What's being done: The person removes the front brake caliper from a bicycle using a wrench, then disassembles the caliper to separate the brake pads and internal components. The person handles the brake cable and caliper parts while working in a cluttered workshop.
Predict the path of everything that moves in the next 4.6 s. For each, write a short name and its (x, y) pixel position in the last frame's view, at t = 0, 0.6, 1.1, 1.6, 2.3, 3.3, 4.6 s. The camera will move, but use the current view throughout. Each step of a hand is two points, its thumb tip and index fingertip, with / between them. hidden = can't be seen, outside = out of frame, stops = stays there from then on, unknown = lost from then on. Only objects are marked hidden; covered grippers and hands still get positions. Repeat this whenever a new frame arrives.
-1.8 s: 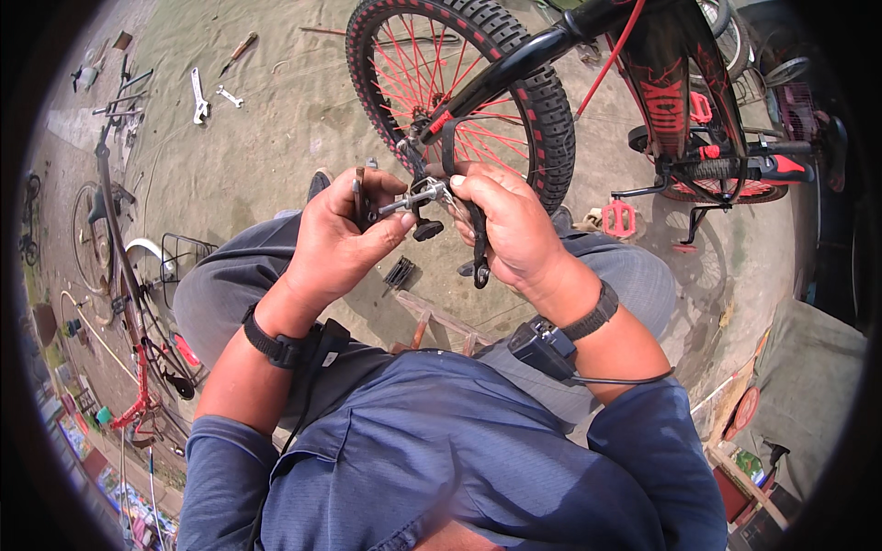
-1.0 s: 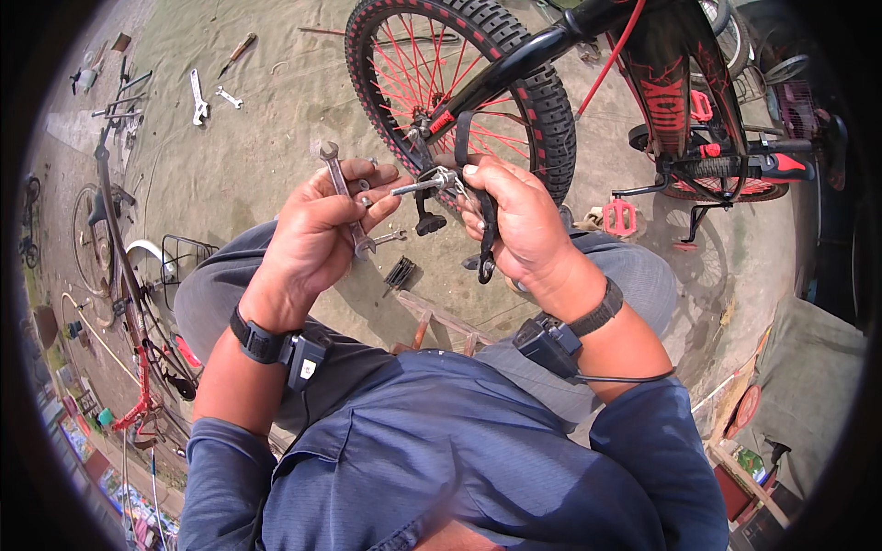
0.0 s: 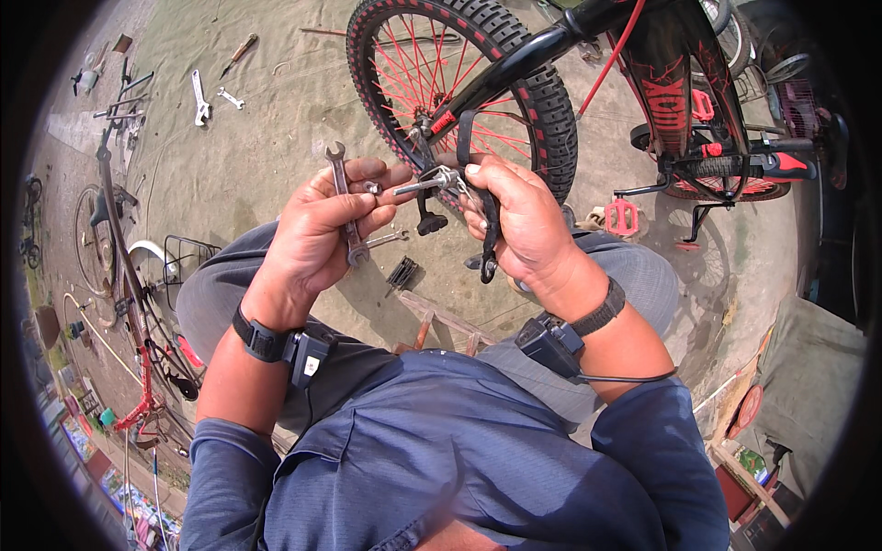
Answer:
small open-ended wrench: (347, 204) (346, 202) (335, 200) (333, 190) (336, 190) (329, 202) (337, 207)
small silver nut: (373, 189) (382, 187) (373, 188) (375, 185) (372, 184) hidden (355, 172)
left hand: (370, 195)/(384, 163) (368, 181)/(383, 174) (365, 189)/(372, 183) (373, 187)/(367, 193) (380, 200)/(372, 182) (337, 179)/(339, 155) (348, 176)/(361, 157)
right hand: (472, 166)/(480, 188) (470, 167)/(452, 170) (452, 164)/(428, 155) (449, 168)/(432, 164) (452, 162)/(431, 149) (462, 161)/(440, 155) (468, 154)/(445, 149)

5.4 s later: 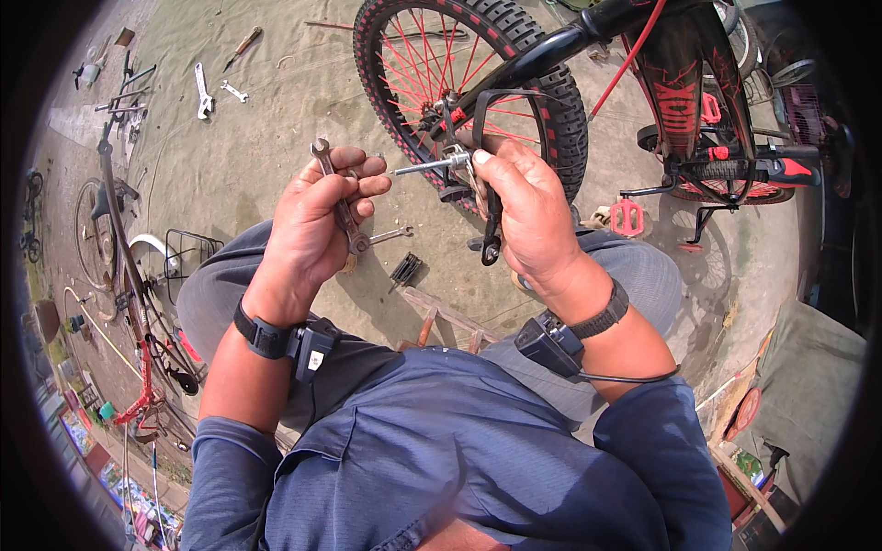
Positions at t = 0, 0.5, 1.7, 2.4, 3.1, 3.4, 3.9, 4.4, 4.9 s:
small open-ended wrench: (339, 197) (338, 197) (345, 204) (336, 194) (337, 193) (349, 203) (355, 207) (360, 200) (356, 196)
small silver nut: (350, 174) hidden hidden hidden hidden (366, 173) (378, 175) (393, 177) (396, 177)
left hand: (350, 174)/(360, 153) (352, 171)/(362, 153) (359, 172)/(369, 150) (350, 167)/(359, 135) (360, 174)/(373, 142) (366, 176)/(380, 151) (376, 181)/(389, 169) (385, 179)/(404, 159) (386, 180)/(400, 160)

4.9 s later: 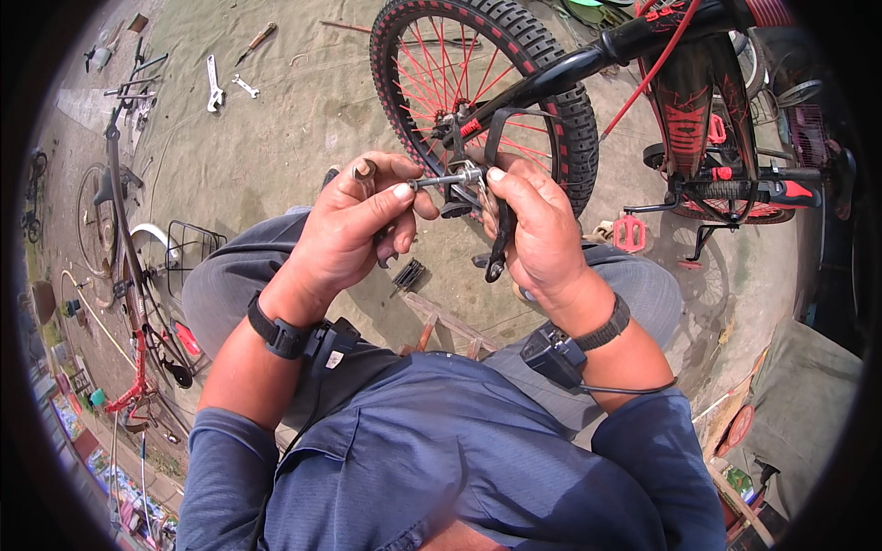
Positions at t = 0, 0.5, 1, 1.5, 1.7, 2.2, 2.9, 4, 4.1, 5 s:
black brake caliper with silver bolt: (478, 176) (481, 177) (499, 183) (478, 180) (473, 181) (469, 186) (473, 186) (473, 186) (473, 185) (483, 175)
small open-ended wrench: (372, 201) (373, 203) (348, 198) (347, 204) (349, 200) (360, 185) (361, 191) (366, 203) (366, 203) (358, 200)
small silver nut: (412, 185) (415, 184) (398, 173) (381, 161) (395, 166) (411, 176) (404, 181) (404, 187) (404, 186) (411, 180)
left hand: (403, 187)/(416, 168) (398, 193)/(415, 169) (349, 147)/(378, 146) (369, 162)/(386, 141) (388, 171)/(396, 151) (412, 187)/(411, 167) (409, 188)/(399, 180) stops
right hand: (496, 175)/(471, 159) (502, 173)/(477, 157) (541, 175)/(489, 152) (510, 173)/(480, 169) (503, 175)/(485, 181) (493, 177)/(490, 192) (494, 180)/(496, 195) (491, 181)/(489, 200) (490, 181)/(489, 200) (488, 181)/(477, 157)

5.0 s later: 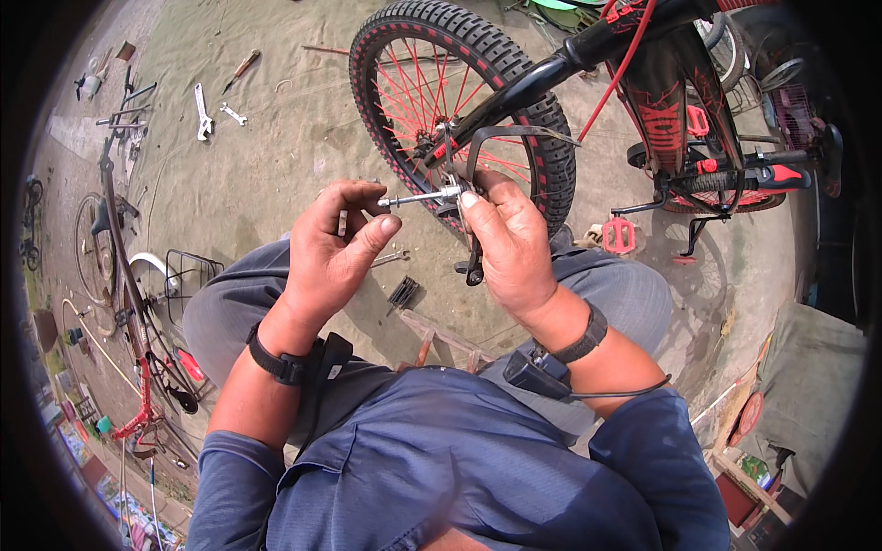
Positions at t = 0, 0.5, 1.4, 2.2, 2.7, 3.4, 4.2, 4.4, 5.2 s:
right hand: (465, 198)/(453, 175) (463, 206)/(461, 174) (467, 205)/(461, 174) (510, 174)/(451, 172) (476, 191)/(450, 192) (462, 205)/(446, 176) (458, 215)/(444, 176) stops

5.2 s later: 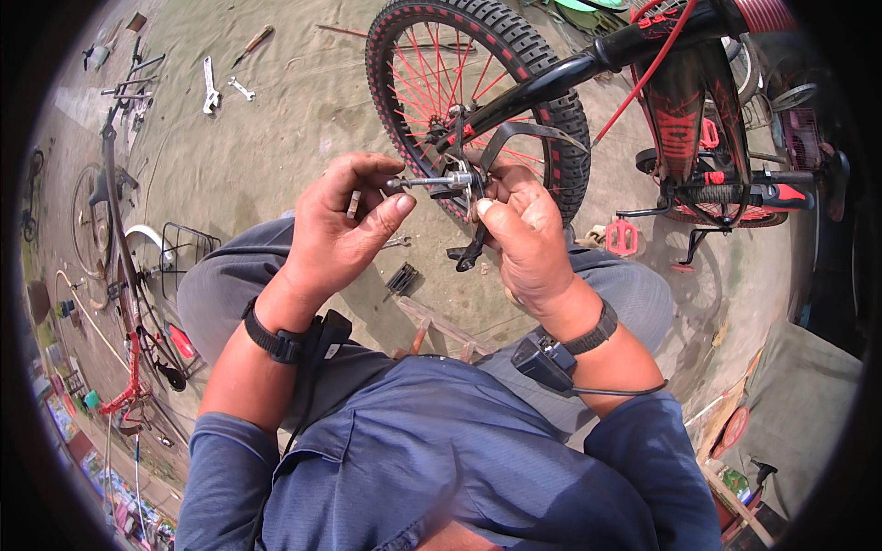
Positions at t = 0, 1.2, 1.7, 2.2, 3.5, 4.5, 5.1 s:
black brake caliper with silver bolt: (469, 180) (470, 183) (471, 182) (473, 180) (465, 187) (466, 200) (474, 191)
small silver nut: (402, 183) (407, 186) (407, 187) (416, 189) (432, 192) hidden hidden
left hand: (403, 196)/(397, 175) (399, 191)/(388, 188) (396, 188)/(388, 187) (417, 198)/(414, 179) (431, 209)/(421, 182) (394, 191)/(414, 202) (406, 201)/(413, 223)
right hand: (479, 205)/(466, 157) (479, 205)/(470, 157) (479, 209)/(469, 160) (484, 206)/(474, 157) (477, 210)/(465, 170) (511, 203)/(465, 185) (515, 191)/(473, 169)

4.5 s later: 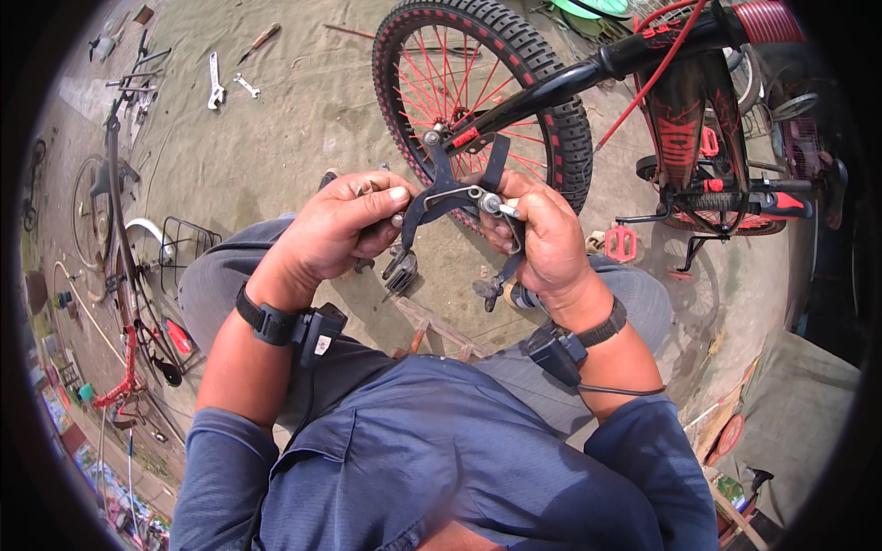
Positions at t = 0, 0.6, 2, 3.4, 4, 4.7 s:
black brake caliper with silver bolt: (470, 201) (479, 192) (493, 165) (513, 176) (517, 181) (519, 184)
small open-ended wrench: (367, 207) (373, 209) (377, 207) (394, 195) stops
left hand: (400, 190)/(419, 201) (412, 200)/(418, 222) (398, 161)/(422, 180) (430, 184)/(445, 198) (427, 178)/(446, 193) (433, 190)/(452, 195)
right hand: (514, 205)/(470, 186) (518, 193)/(477, 171) (616, 255)/(451, 182) (576, 279)/(503, 232) (551, 296)/(450, 197) (552, 293)/(515, 241)

